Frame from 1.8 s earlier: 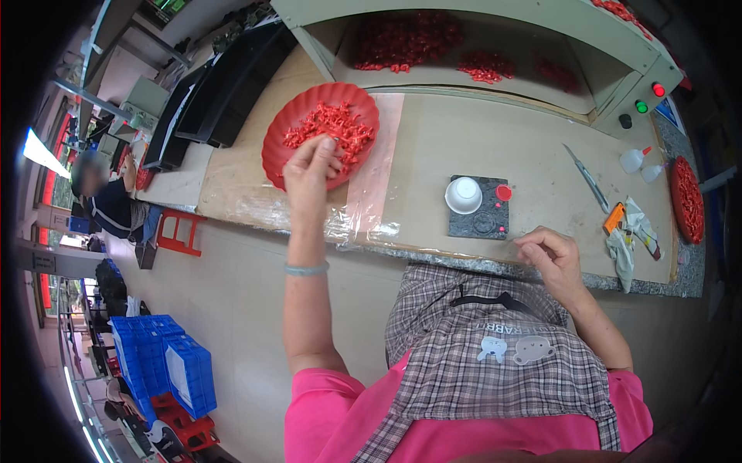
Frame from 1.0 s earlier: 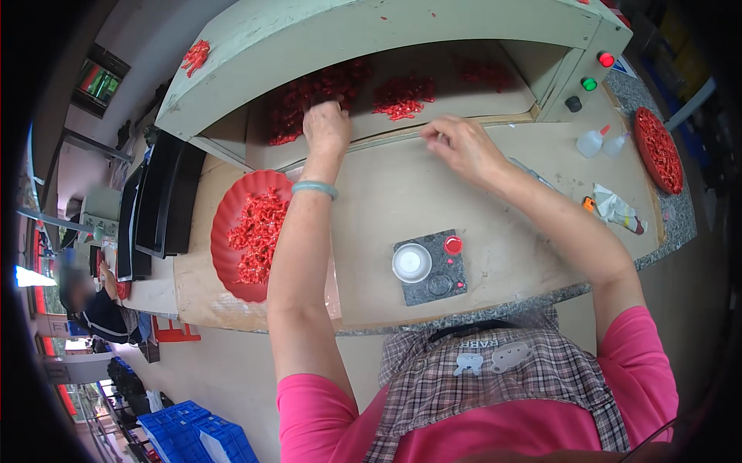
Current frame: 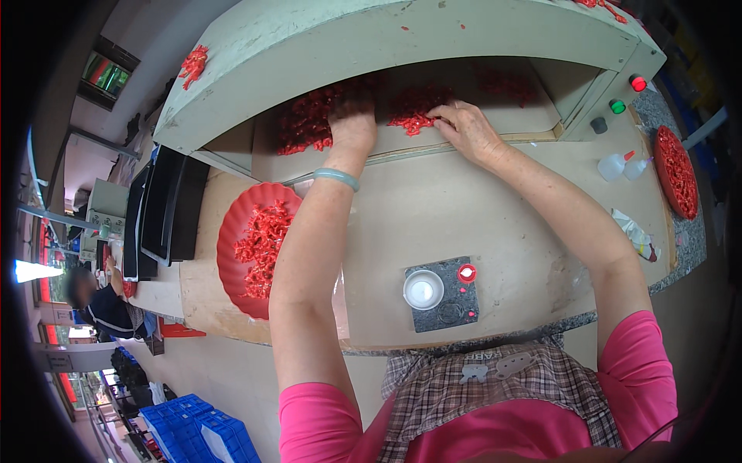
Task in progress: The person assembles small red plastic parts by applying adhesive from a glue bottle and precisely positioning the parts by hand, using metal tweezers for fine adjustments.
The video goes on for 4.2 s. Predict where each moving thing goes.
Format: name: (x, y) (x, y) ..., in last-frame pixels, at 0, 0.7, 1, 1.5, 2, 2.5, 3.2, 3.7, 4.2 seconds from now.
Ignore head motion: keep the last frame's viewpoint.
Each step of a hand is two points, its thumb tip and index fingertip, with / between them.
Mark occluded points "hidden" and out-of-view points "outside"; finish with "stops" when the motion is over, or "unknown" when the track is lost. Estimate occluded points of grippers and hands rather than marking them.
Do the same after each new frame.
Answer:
red plastic toy figure body: hidden (400, 169) (437, 288) (438, 339) (444, 351) (464, 340) (441, 335) (444, 340) (443, 346)
small red plastic toy limb: hidden (446, 152) (467, 266) (463, 333) (468, 339) (475, 341) (490, 325) (488, 317) (490, 311)
left hand: (364, 115)/(362, 101) (414, 179)/(406, 149) (462, 292)/(459, 269) (455, 334)/(454, 326) (460, 341)/(459, 332) (466, 342)/(464, 338) (441, 347)/(457, 311) (441, 352)/(451, 312) (450, 355)/(438, 323)
right hand: (439, 120)/(435, 112) (455, 142)/(450, 145) (479, 260)/(471, 255) (477, 334)/(469, 326) (479, 343)/(475, 331) (479, 341)/(476, 336) (499, 323)/(491, 319) (497, 315)/(489, 311) (498, 310)/(493, 307)

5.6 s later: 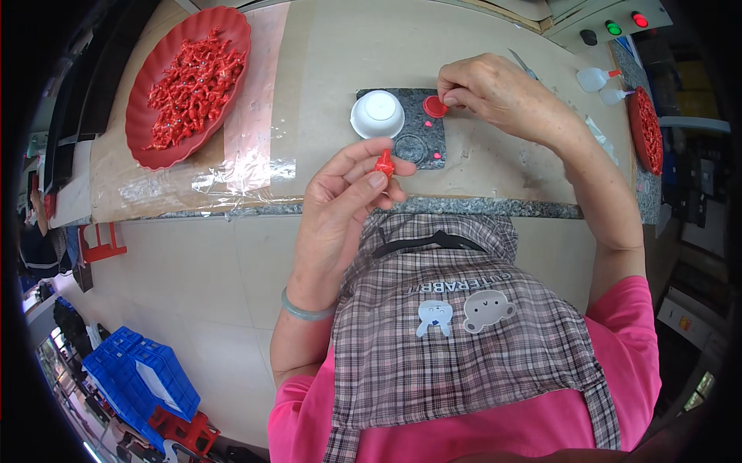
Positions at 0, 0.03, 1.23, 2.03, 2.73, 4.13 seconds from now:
red plastic toy figure body: (384, 164) (384, 165) (382, 155) (435, 156) (441, 170) (452, 194)
small red plastic toy limb: (442, 105) (441, 106) (452, 100) (475, 144) (464, 174) (468, 194)
left hand: (379, 173)/(387, 143) (379, 173)/(388, 144) (380, 164)/(389, 139) (434, 162)/(439, 140) (443, 182)/(443, 154) (439, 190)/(455, 166)
right hand: (448, 96)/(458, 95) (447, 96)/(459, 93) (461, 91)/(466, 91) (488, 142)/(481, 136) (472, 178)/(474, 163) (461, 196)/(477, 182)

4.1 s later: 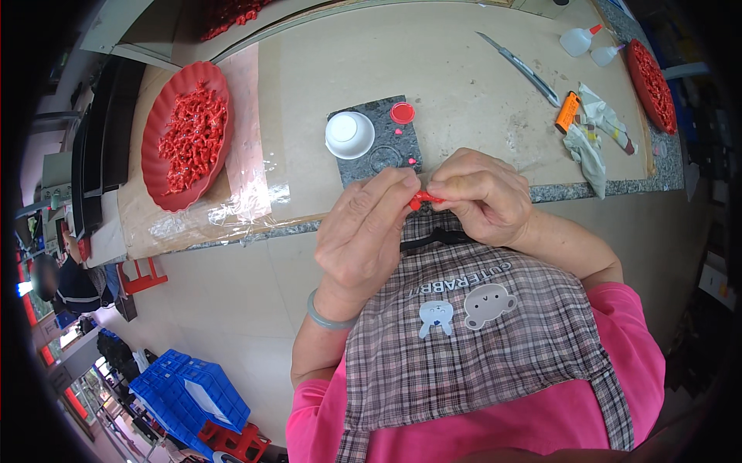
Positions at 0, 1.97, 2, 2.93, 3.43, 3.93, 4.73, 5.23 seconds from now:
red plastic toy figure body: (416, 200) (413, 196) (413, 196) (418, 195) (416, 194) (415, 193) (415, 192) (410, 186)

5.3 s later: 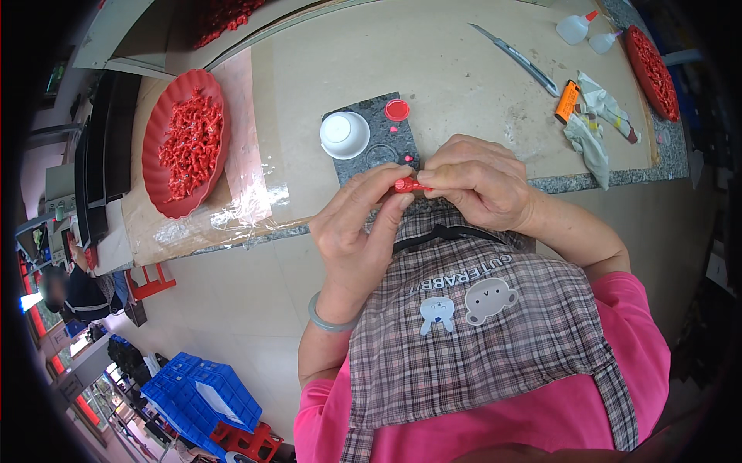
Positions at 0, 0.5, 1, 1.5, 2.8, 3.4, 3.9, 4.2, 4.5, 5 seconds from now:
red plastic toy figure body: (406, 185) (402, 182) (399, 200) (404, 206) (369, 153) (429, 191) (463, 134) (470, 147) (468, 155) (450, 169)
small red plastic toy limb: (423, 186) (419, 178) (409, 176) hidden (346, 155) (415, 176) (461, 116) (444, 128) (439, 142) (421, 162)
left hand: (409, 193)/(402, 170) (396, 193)/(398, 167) (399, 194)/(389, 143) (413, 217)/(406, 186) (378, 167)/(323, 115) (429, 205)/(371, 120) (410, 190)/(406, 169) (408, 171)/(417, 167) (432, 170)/(449, 151) (435, 176)/(447, 151)
right hand: (423, 193)/(426, 175) (425, 185)/(422, 172) (422, 164)/(412, 175) (416, 170)/(403, 186) (389, 71)/(352, 42) (451, 219)/(410, 189) (467, 147)/(452, 96) (477, 178)/(457, 107) (481, 193)/(455, 116) (468, 200)/(438, 135)

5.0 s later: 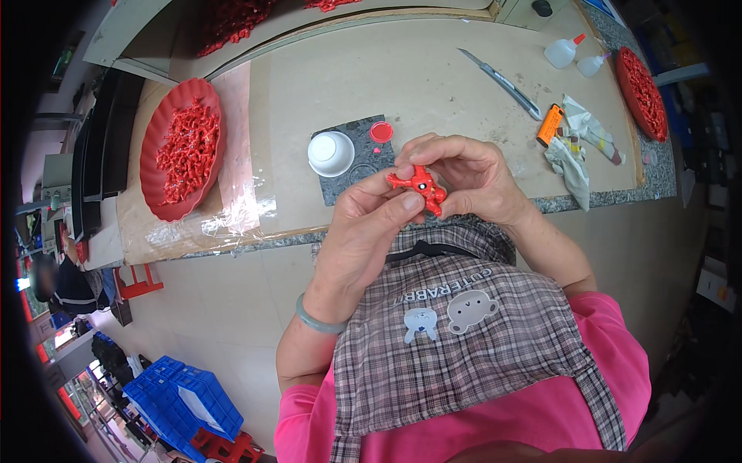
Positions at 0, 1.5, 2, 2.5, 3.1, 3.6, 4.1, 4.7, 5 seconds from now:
red plastic toy figure body: (425, 189) (408, 179) (406, 187) (401, 180) (396, 180) (397, 178) (406, 179) (410, 184) (411, 184)
small red plastic toy limb: (398, 182) (381, 188) (387, 199) (376, 187) (370, 188) (371, 178) (379, 176) (384, 186) (385, 189)
metal craft knife: (503, 83) (503, 83) (503, 83) (487, 72) (466, 138) (448, 177) (441, 187) stops
left hand: (410, 195)/(423, 172) (409, 195)/(407, 159) (413, 201)/(413, 166) (397, 195)/(405, 157) (389, 187)/(399, 154) (387, 187)/(393, 154) (394, 191)/(401, 161) (402, 200)/(405, 164) (405, 201)/(407, 165)
right hand: (441, 219)/(415, 157) (434, 180)/(430, 159) (430, 183)/(432, 173) (505, 81)/(499, 69) (466, 139)/(445, 124) (454, 184)/(434, 154) (452, 192)/(436, 173) unknown

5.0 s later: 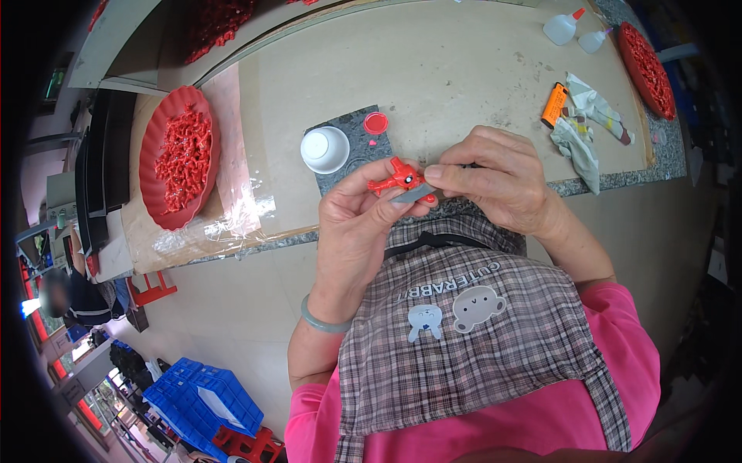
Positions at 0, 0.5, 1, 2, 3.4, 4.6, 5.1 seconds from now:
small red plastic toy limb: (380, 185) (385, 183) (376, 190) (375, 189) (390, 159) (391, 168) (388, 160)
metal craft knife: (438, 184) (438, 184) (434, 183) (435, 182) (441, 180) (446, 178) (477, 90)
right hand: (447, 190)/(431, 170) (451, 182)/(431, 174) (437, 192)/(425, 171) (437, 189)/(426, 172) (451, 184)/(435, 170) (446, 187)/(438, 172) (484, 96)/(486, 89)

